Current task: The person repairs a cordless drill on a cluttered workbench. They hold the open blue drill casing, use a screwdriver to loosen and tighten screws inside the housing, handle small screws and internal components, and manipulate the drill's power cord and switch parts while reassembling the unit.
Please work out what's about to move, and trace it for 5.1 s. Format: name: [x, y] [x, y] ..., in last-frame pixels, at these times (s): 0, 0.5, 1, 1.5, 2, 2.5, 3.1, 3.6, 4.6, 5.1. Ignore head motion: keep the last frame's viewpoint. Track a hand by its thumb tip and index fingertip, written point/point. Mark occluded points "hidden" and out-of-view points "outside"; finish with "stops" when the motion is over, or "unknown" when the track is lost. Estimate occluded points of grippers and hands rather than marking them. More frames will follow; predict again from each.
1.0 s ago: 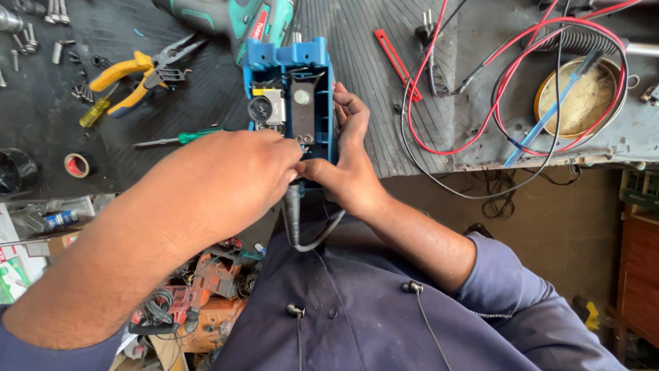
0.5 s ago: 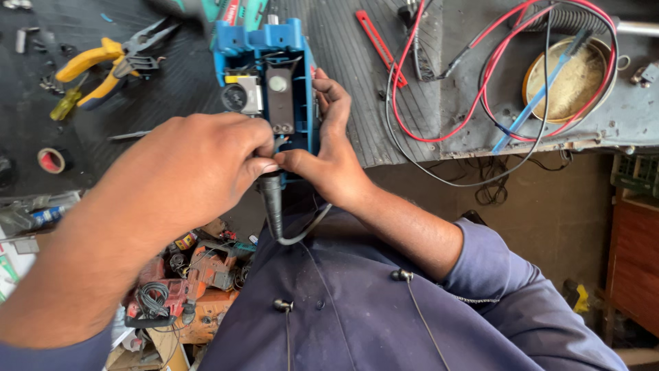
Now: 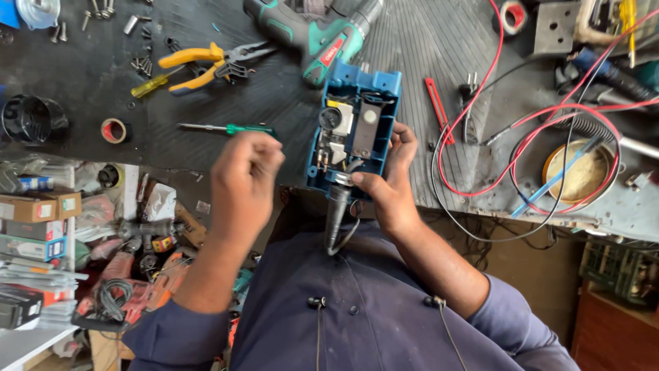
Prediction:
open blue tool casing with cord: [353, 132] [359, 131] [355, 134] [355, 128] [355, 129] [356, 114] [350, 125] [350, 127] [350, 128] [351, 121]
green-handled screwdriver: [231, 129] [231, 129] [186, 153] [258, 199] [285, 207] [342, 199] [312, 178] hidden hidden hidden
left hand: [288, 153]/[273, 143] [237, 111]/[228, 94] [158, 168]/[198, 147] [225, 224]/[285, 199] [250, 237]/[290, 192] [339, 214]/[334, 211] [361, 175]/[354, 192] [343, 220]/[345, 233] [350, 206]/[320, 224] [353, 237]/[339, 234]
right hand: [357, 177]/[388, 122] [364, 178]/[391, 123] [360, 182]/[391, 124] [357, 180]/[390, 123] [356, 180]/[391, 122] [378, 161]/[383, 123] [355, 179]/[390, 121] [352, 190]/[397, 124] [350, 202]/[395, 127] [342, 203]/[399, 123]

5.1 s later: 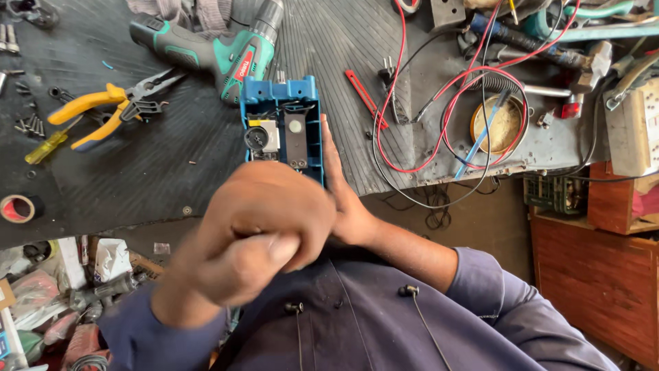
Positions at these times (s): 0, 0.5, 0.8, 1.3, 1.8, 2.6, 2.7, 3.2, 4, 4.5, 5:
open blue tool casing with cord: [282, 131] [280, 131] [287, 133] [282, 138] [283, 147] [281, 155] [279, 152] [286, 142] [279, 144] stops
green-handled screwdriver: hidden [301, 212] [302, 207] [304, 200] [306, 193] [291, 202] [294, 181] [299, 180] [308, 177] [296, 189] [297, 195]
left hand: [303, 266]/[290, 265] [323, 236]/[316, 247] [287, 222]/[287, 231] [278, 269]/[266, 267] [296, 312]/[285, 301] [258, 249]/[270, 257] [267, 237]/[268, 232] [268, 256]/[262, 257] [300, 219]/[304, 234] [320, 266]/[311, 263] [356, 252]/[351, 238]
right hand: [295, 216]/[329, 122] [289, 234]/[326, 126] [289, 240]/[332, 123] [287, 247]/[329, 125] [303, 249]/[332, 191] [294, 243]/[278, 266] [297, 241]/[283, 268] [309, 218]/[319, 194] [299, 208]/[297, 193] stops

